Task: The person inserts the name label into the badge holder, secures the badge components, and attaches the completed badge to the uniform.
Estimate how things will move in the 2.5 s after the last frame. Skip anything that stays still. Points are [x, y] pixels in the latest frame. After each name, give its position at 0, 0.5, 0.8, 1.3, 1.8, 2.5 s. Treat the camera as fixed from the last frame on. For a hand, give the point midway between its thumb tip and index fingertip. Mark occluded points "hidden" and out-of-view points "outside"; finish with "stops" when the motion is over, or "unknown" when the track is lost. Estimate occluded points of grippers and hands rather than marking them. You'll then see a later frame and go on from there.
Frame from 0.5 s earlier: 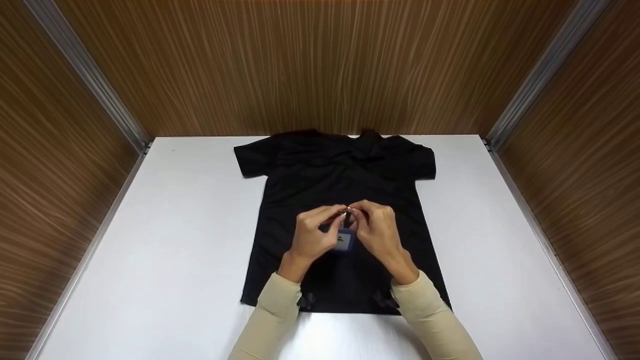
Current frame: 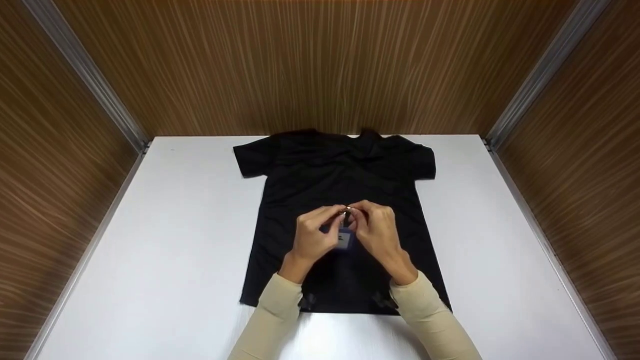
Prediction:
blue badge holder with metal clip: [343, 237] [340, 240] [339, 237] [341, 238] [345, 241] [335, 216]
left hand: [350, 208] [348, 208] [348, 208] [349, 206] [348, 201] [345, 174]
right hand: [356, 207] [354, 205] [353, 206] [355, 206] [357, 206] [387, 181]

